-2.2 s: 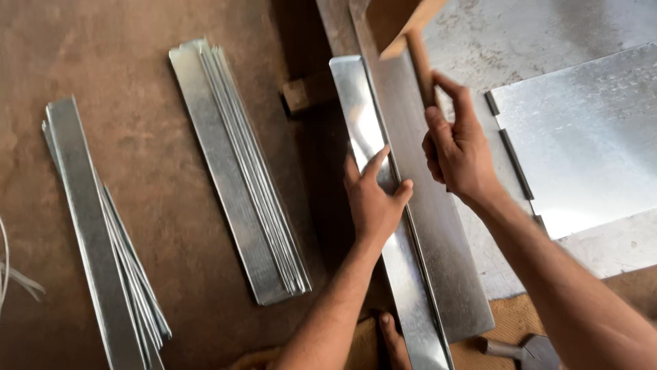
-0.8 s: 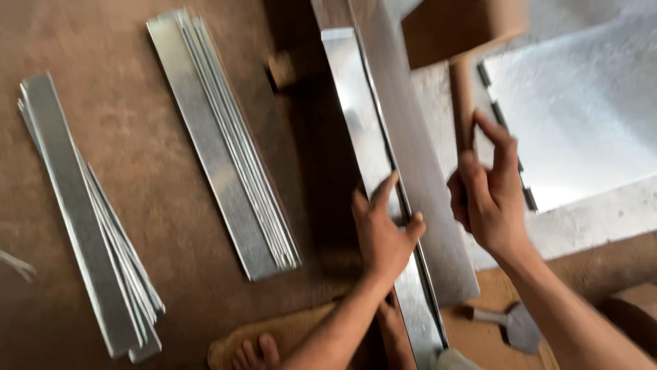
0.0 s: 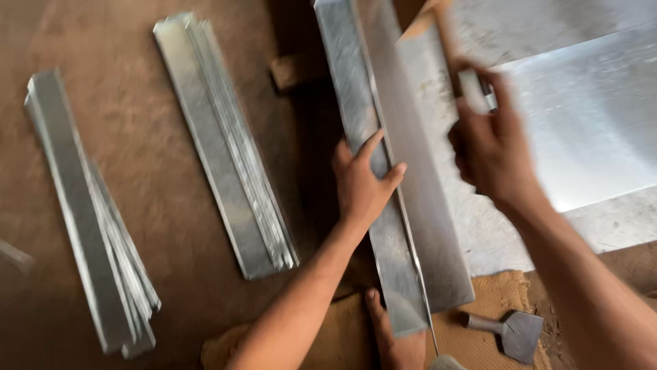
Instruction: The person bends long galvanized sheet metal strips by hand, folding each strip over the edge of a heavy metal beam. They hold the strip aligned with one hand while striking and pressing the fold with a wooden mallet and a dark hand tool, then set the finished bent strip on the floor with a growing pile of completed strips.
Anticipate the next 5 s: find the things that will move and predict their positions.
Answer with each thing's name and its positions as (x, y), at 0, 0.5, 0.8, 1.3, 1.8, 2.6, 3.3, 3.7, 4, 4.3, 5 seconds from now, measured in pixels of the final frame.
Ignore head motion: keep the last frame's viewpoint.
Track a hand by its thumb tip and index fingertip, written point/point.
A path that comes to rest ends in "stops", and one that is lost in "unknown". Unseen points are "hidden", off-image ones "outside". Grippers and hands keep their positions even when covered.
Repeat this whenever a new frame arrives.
long galvanized metal strip: (374, 164) (374, 164) (380, 176) (384, 191) (386, 197) (363, 129) (376, 127) (379, 126) (379, 128) (380, 128) (387, 114)
wooden mallet: (443, 31) (457, 148) (440, 156) (472, 109) (451, 52) (419, 113) (462, 205) (474, 174) (481, 110) (484, 68) (458, 174)
left hand: (407, 181)/(381, 141) (422, 245)/(398, 200) (424, 259)/(401, 213) (432, 289)/(408, 240) (438, 302)/(412, 254) (432, 274)/(373, 228) (441, 265)/(384, 212) (443, 267)/(386, 213) (443, 269)/(385, 212) (442, 269)/(384, 212) (447, 257)/(391, 187)
right hand: (464, 107)/(464, 70) (468, 227)/(470, 184) (463, 241)/(466, 204) (460, 209)/(468, 172) (447, 133)/(456, 98) (457, 206)/(453, 172) (479, 289)/(481, 247) (488, 274)/(495, 237) (483, 199)/(494, 162) (472, 153)/(478, 121) (485, 266)/(485, 231)

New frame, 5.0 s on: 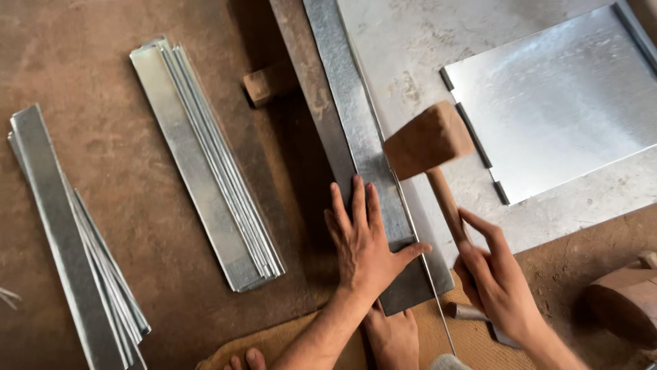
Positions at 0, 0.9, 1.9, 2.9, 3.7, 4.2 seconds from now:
long galvanized metal strip: (357, 115) (356, 107) (362, 137) (381, 182) (378, 194) (375, 188)
wooden mallet: (433, 166) (423, 126) (498, 224) (473, 167) (435, 108) (418, 80)
left hand: (432, 248)/(370, 184) (395, 240)/(360, 163) (403, 250)/(359, 170) (404, 264)/(367, 176) (364, 169)/(347, 113) (355, 155)/(335, 73)
right hand: (468, 252)/(465, 218) (460, 195)/(454, 165) (501, 310)/(502, 272) (477, 244)/(475, 212) (472, 198)/(467, 166) (446, 163)/(443, 138)

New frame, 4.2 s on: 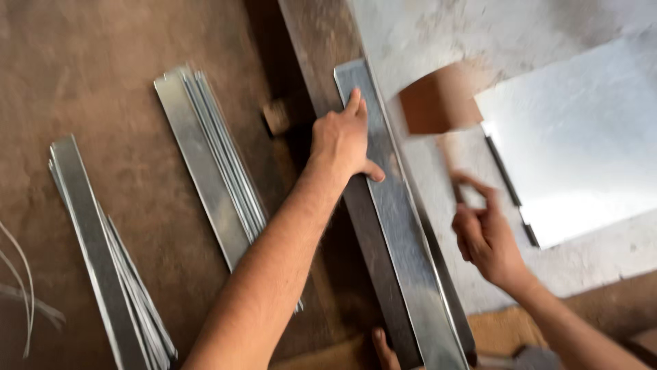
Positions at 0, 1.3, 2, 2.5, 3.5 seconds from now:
long galvanized metal strip: (394, 218) (394, 205) (377, 233) (369, 238) (373, 189)
wooden mallet: (445, 128) (438, 49) (502, 253) (498, 270) (498, 270)
dark wide-bladed chisel tool: (524, 361) (524, 361) (524, 361) (524, 361) (531, 350)
left hand: (375, 184)/(356, 97) (374, 173)/(347, 74) (355, 181)/(314, 107) (309, 98)/(249, 86) (369, 161)/(347, 130)
right hand: (471, 206)/(469, 176) (459, 152)/(459, 119) (524, 324)/(529, 296) (473, 350)/(473, 356) outside/(529, 359)

